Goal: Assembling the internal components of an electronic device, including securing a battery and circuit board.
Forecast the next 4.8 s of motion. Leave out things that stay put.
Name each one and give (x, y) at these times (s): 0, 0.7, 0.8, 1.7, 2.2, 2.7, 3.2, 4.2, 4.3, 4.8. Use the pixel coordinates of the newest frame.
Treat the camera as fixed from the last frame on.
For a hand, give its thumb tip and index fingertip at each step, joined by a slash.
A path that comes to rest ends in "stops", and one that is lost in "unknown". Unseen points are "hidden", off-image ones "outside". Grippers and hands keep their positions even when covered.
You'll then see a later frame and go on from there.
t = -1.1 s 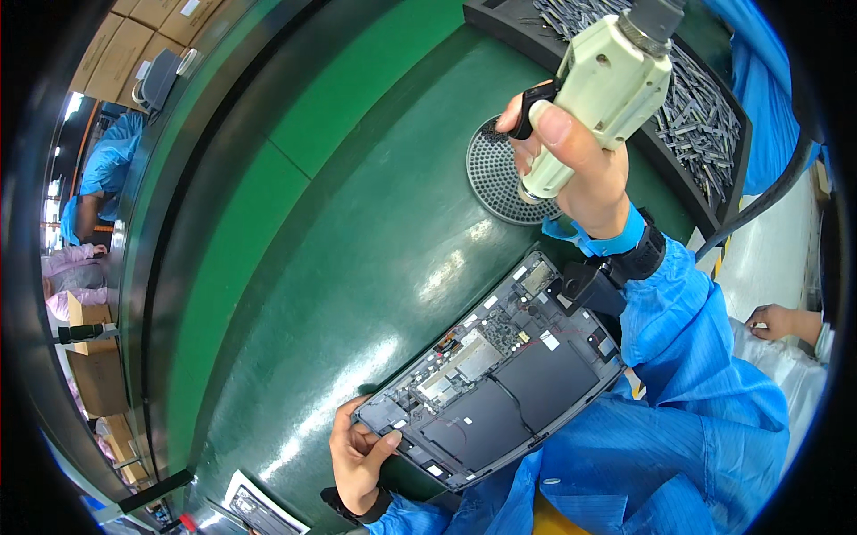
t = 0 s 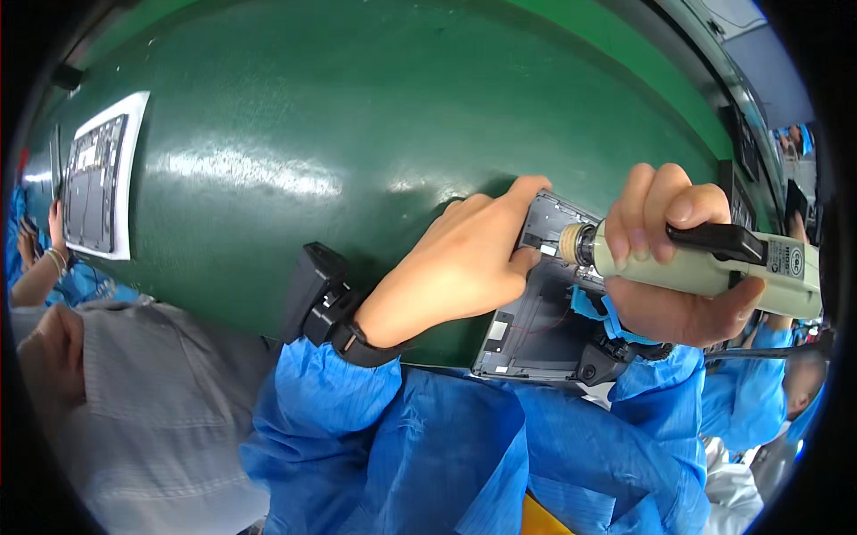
pale green electric screwdriver: (696, 262) (689, 258) (704, 256) (730, 254) (746, 261) (734, 241) (703, 224) (734, 268) stops
open dark laptop chassis with battery and circuit board: (552, 305) (553, 305) (550, 302) (568, 298) stops
left hand: (522, 249)/(533, 186) (522, 250)/(536, 180) (534, 251)/(552, 186) (508, 230)/(515, 217) (517, 239)/(518, 232) (527, 218)/(524, 208) (507, 235)/(500, 218) (549, 249)/(562, 236) (549, 250)/(566, 235) (545, 247)/(564, 227)
right hand: (765, 312)/(677, 219) (766, 319)/(687, 210) (781, 306)/(719, 205) (788, 271)/(730, 193) (780, 270)/(736, 206) (781, 237)/(743, 205) (743, 212)/(676, 180) (786, 271)/(732, 199) (784, 279)/(726, 208) (788, 276)/(718, 201)

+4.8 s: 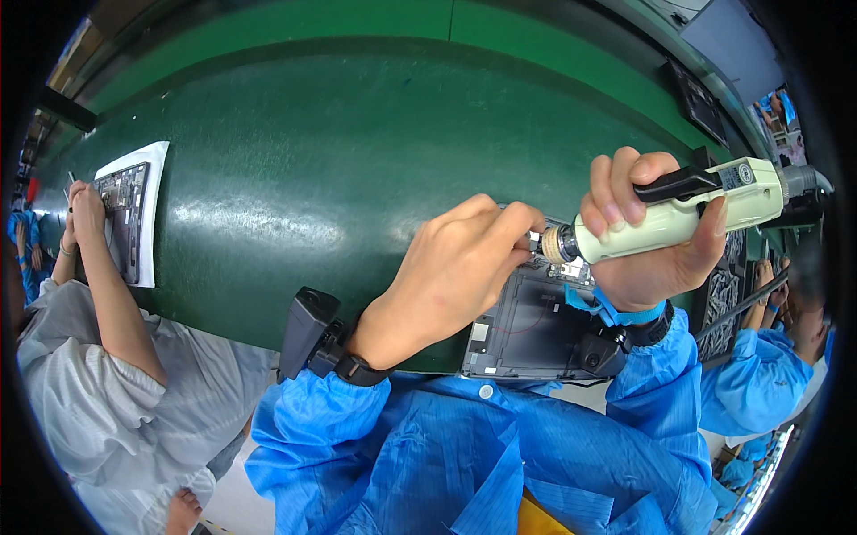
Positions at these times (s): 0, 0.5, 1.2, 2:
pale green electric screwdriver: (674, 218) (659, 202) (629, 214) (597, 226)
left hand: (514, 252)/(525, 229) (505, 240)/(516, 219) (501, 272)/(503, 192) (504, 262)/(502, 196)
right hand: (741, 207)/(640, 162) (740, 188)/(628, 140) (717, 215)/(576, 161) (695, 245)/(553, 177)

